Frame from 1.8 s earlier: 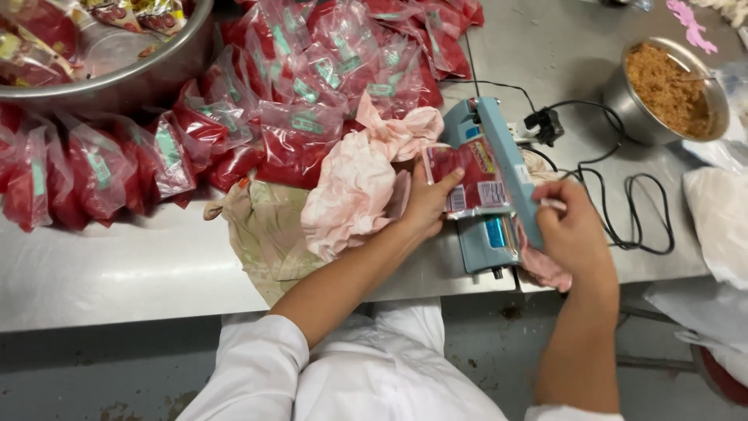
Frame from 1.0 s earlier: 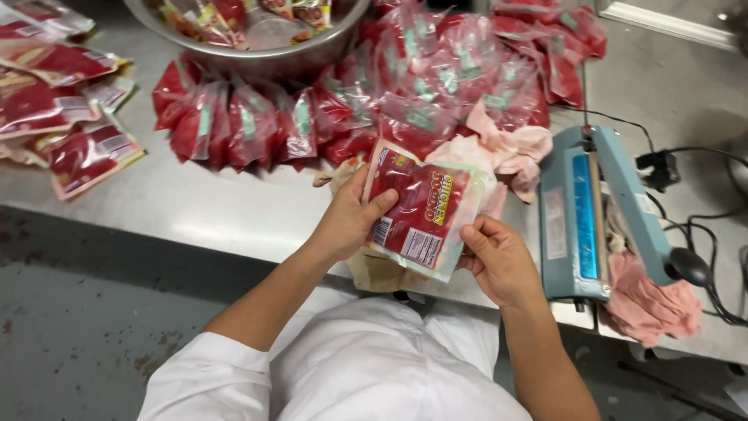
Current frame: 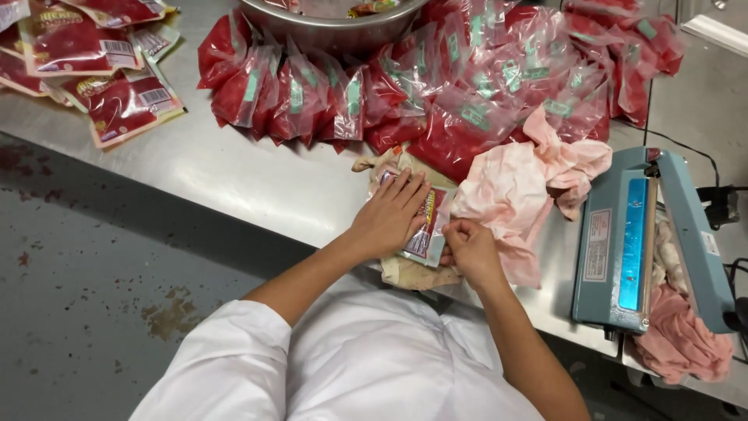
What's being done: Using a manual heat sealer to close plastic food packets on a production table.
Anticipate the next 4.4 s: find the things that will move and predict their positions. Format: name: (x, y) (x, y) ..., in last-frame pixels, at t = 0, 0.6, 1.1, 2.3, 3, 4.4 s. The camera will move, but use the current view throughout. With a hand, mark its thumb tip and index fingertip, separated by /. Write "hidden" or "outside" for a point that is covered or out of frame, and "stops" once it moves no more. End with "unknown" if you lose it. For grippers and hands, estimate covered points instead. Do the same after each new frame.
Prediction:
red chicken tocino packet: (415, 218) (403, 204) (79, 19) (73, 63) stops
red chicken tocino packet: hidden hidden hidden outside (412, 190) (416, 191)
left hand: (425, 221)/(428, 187) (397, 229)/(423, 201) (147, 68)/(105, 16) outside (379, 185)/(380, 181) (382, 164)/(383, 158)
right hand: (445, 229)/(441, 234) (448, 224)/(439, 227) (502, 241)/(490, 245) (477, 260)/(468, 252) (448, 190)/(448, 193) (490, 267)/(471, 247)

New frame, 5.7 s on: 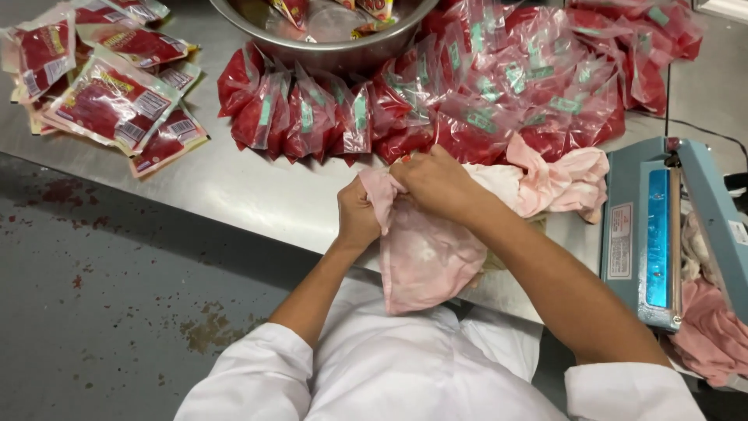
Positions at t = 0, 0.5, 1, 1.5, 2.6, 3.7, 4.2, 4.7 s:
red chicken tocino packet: hidden (401, 202) (430, 207) (427, 200) (606, 321) (657, 229) (652, 229) (648, 232)
pale pink wiping cloth: (430, 243) (447, 250) (473, 252) (520, 204) (525, 189) stops
left hand: (395, 190)/(389, 196) (398, 189)/(395, 191) (415, 192)/(412, 193) (399, 180)/(396, 178) (585, 311)/(577, 287) (667, 213)/(620, 206) (664, 215)/(614, 206) (659, 214)/(618, 201)
right hand: (404, 201)/(401, 185) (446, 203)/(447, 195) (492, 211)/(494, 200) (543, 180)/(573, 149) (662, 329)/(661, 351) (688, 216)/(685, 208) (703, 201)/(690, 203) outside

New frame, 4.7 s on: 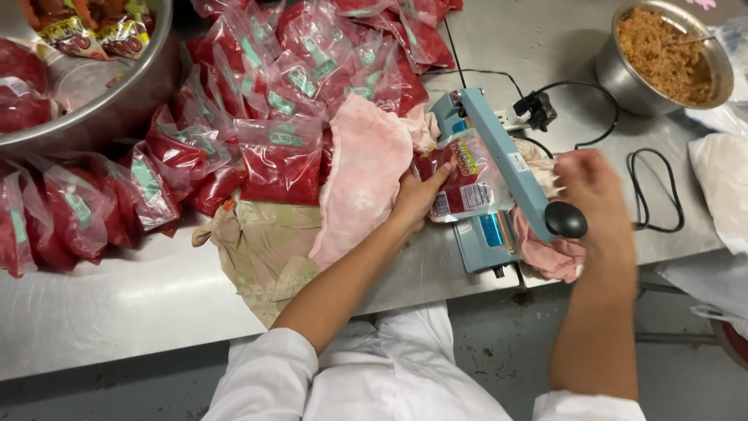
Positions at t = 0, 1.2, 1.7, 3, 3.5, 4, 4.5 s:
red chicken tocino packet: (463, 178) (451, 178) (449, 178) (450, 172) (451, 174) (408, 171) (283, 252)
blue heat sealer with lever arm: (491, 179) (477, 176) (476, 175) (476, 178) (477, 178) (480, 182) (474, 183)
left hand: (459, 162)/(435, 157) (445, 172)/(435, 172) (442, 171)/(438, 172) (462, 181)/(444, 161) (451, 178)/(435, 158) (402, 182)/(386, 140) (246, 234)/(244, 215)
right hand: (554, 167)/(554, 167) (525, 222)/(520, 203) (525, 220)/(516, 206) (521, 220)/(510, 210) (519, 221)/(508, 215) (502, 198)/(517, 162) (318, 238)/(318, 247)

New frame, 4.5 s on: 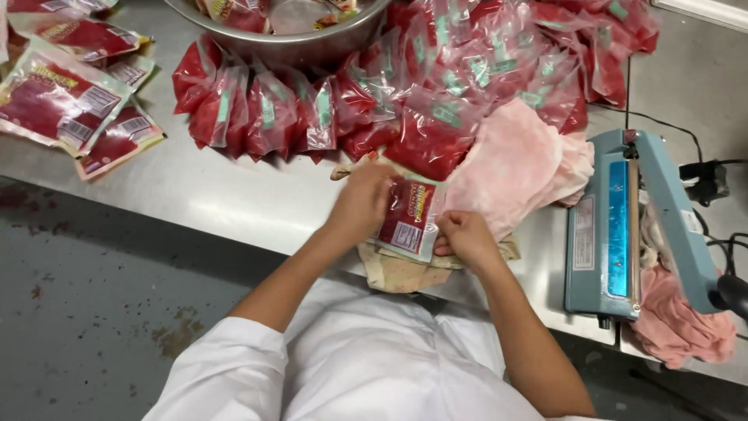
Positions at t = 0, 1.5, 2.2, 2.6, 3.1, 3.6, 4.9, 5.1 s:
red chicken tocino packet: (406, 215) (404, 215) (359, 224) (365, 212) (387, 204) (407, 202) (396, 202) (398, 203)
pale pink wiping cloth: (505, 170) (497, 173) (406, 208) (429, 236) (477, 226) (483, 243) (508, 223) (519, 228)
left hand: (390, 186)/(394, 169) (416, 219)/(425, 192) (343, 221)/(340, 230) (342, 219)/(338, 228) (343, 212)/(338, 218) (403, 243)/(398, 192) (407, 270)/(409, 257) (418, 258)/(407, 239)
right hand: (436, 217)/(430, 225) (475, 186)/(497, 146) (380, 219)/(377, 196) (417, 272)/(394, 241) (435, 239)/(434, 202) (487, 237)/(484, 225) (451, 231)/(454, 201) (472, 242)/(470, 214)

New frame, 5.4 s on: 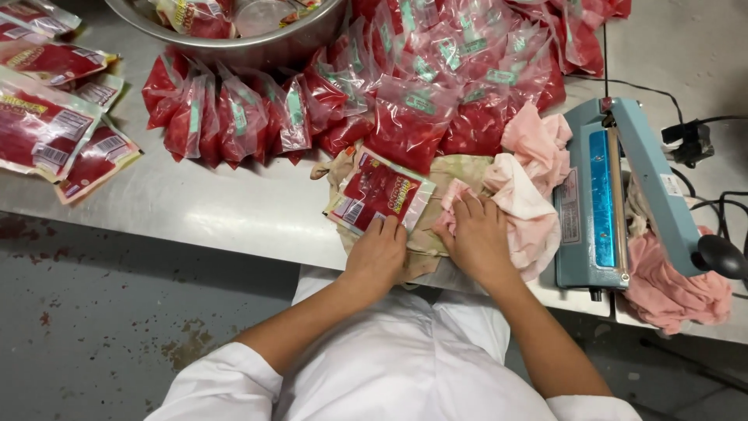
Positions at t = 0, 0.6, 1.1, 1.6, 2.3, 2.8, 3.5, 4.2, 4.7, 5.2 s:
red chicken tocino packet: (381, 194) (378, 190) (378, 190) (375, 191) (378, 194) (378, 190) outside outside stops
red chicken tocino packet: (196, 16) (196, 16) (196, 16) (196, 16) (196, 16) (196, 16) (196, 16) (202, 12) outside (384, 190)
pale pink wiping cloth: (508, 214) (503, 217) (489, 218) (484, 210) (487, 214) (510, 213) (512, 207) (516, 204) (514, 207) (514, 223)
left hand: (407, 258)/(399, 231) (397, 235)/(392, 234) (395, 220)/(386, 231) (398, 250)/(388, 237) (388, 252)/(389, 253) (391, 246)/(389, 243) outside outside outside (373, 180)/(382, 173)
right hand: (435, 229)/(455, 203) (432, 246)/(434, 220) (422, 250)/(410, 224) (420, 246)/(405, 223) (416, 249)/(403, 225) (451, 223)/(446, 196) (459, 223)/(453, 191) (459, 229)/(452, 193) (435, 210)/(442, 177) (402, 173)/(405, 172)

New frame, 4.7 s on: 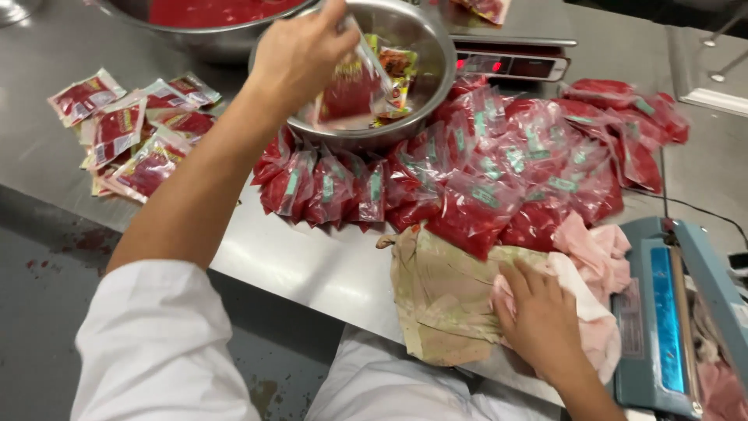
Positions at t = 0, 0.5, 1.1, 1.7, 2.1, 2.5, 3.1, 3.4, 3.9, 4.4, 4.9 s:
red chicken tocino packet: (348, 80) (444, 269) (463, 271) (465, 271) (461, 271) (462, 275) (463, 272) (451, 278) (430, 289) (450, 284) (453, 272)
pale pink wiping cloth: (575, 310) (575, 326) (575, 326) (575, 326) (575, 326) (552, 317) (552, 303) (455, 281) (472, 301) (496, 313) (565, 319)
left hand: (349, 49)/(344, 39) (443, 262)/(451, 257) (431, 253)/(434, 253) (428, 242)/(434, 246) (424, 251)/(426, 253) (420, 254)/(422, 247) (428, 248)/(429, 248) (414, 260)/(414, 262) (429, 266)/(431, 273) (433, 267)/(433, 270) (421, 255)/(420, 258)
right hand: (493, 297)/(501, 267) (463, 257)/(466, 257) (499, 281)/(499, 291) (508, 284)/(509, 289) (502, 287)/(505, 291) (541, 303)/(529, 289) (524, 320)/(552, 273) (412, 301)/(418, 224) (453, 283)/(445, 268) (489, 293)/(483, 269) (497, 289)/(529, 249)

